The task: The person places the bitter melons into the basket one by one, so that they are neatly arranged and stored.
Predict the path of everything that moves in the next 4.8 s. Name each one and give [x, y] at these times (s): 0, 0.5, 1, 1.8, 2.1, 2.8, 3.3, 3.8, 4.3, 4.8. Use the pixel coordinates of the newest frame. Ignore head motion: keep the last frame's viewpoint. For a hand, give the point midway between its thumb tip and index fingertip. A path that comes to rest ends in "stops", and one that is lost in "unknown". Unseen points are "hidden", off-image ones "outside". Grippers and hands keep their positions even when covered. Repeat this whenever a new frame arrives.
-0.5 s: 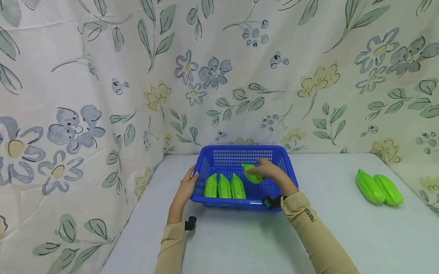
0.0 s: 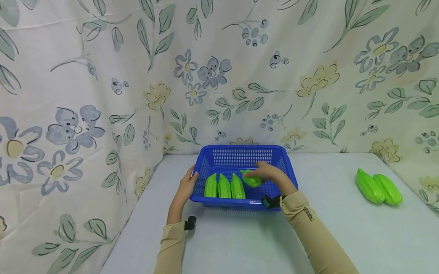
green bitter melon: [251, 178] [249, 187] stops
right hand: [250, 172] [248, 174] [248, 175] [250, 167] [251, 162] [257, 155] [263, 152] unknown

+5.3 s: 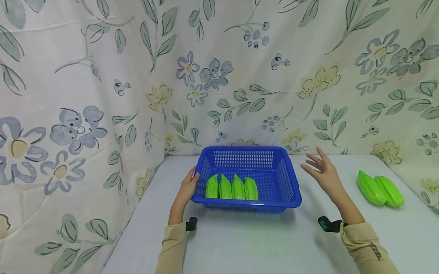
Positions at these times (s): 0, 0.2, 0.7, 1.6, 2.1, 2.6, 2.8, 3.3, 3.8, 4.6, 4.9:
green bitter melon: [371, 189] [371, 189] [371, 189] [371, 189] [371, 189] [371, 189] [365, 186] [362, 185] [360, 185] [358, 182] [354, 180]
right hand: [313, 155] [316, 157] [332, 160] [361, 169] [373, 174] [374, 177] [373, 178] [371, 178] [368, 179] [366, 181] [363, 179]

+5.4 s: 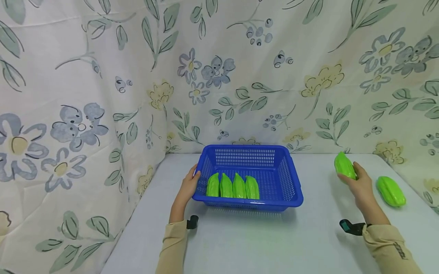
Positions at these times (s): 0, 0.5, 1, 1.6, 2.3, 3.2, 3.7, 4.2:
green bitter melon: [345, 167] [333, 158] [316, 152] [291, 150] [274, 156] [265, 165] [264, 171] [263, 174]
right hand: [352, 168] [339, 158] [320, 152] [295, 151] [277, 155] [267, 164] [265, 169] [265, 170]

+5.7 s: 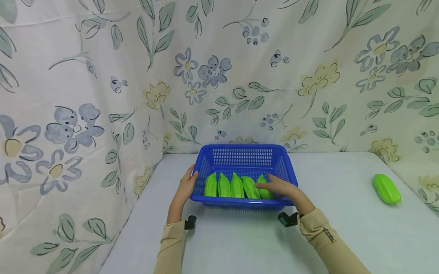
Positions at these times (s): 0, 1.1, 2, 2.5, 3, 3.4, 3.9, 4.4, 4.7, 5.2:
right hand: [263, 181] [266, 173] [275, 162] [290, 160] [310, 160] [323, 160] [338, 164] [350, 165] [359, 166] [373, 169]

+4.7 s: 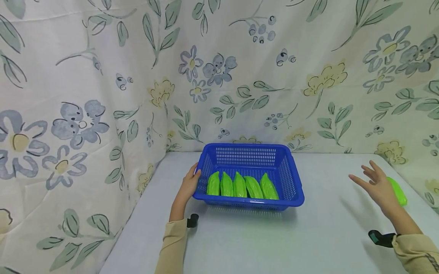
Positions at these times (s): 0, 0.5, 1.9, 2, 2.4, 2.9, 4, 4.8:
green bitter melon: [397, 191] [397, 191] [391, 191] [391, 191] [388, 189] [370, 180] [326, 167] [297, 160]
right hand: [364, 168] [379, 172] [403, 190] [404, 191] [401, 188] [382, 178] [337, 163] [306, 157]

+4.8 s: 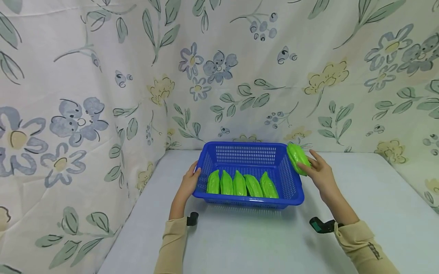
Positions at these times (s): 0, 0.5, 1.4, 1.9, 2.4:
green bitter melon: [298, 158] [284, 164] [283, 171] [283, 173] hidden
right hand: [307, 156] [292, 160] [288, 164] [286, 165] unknown

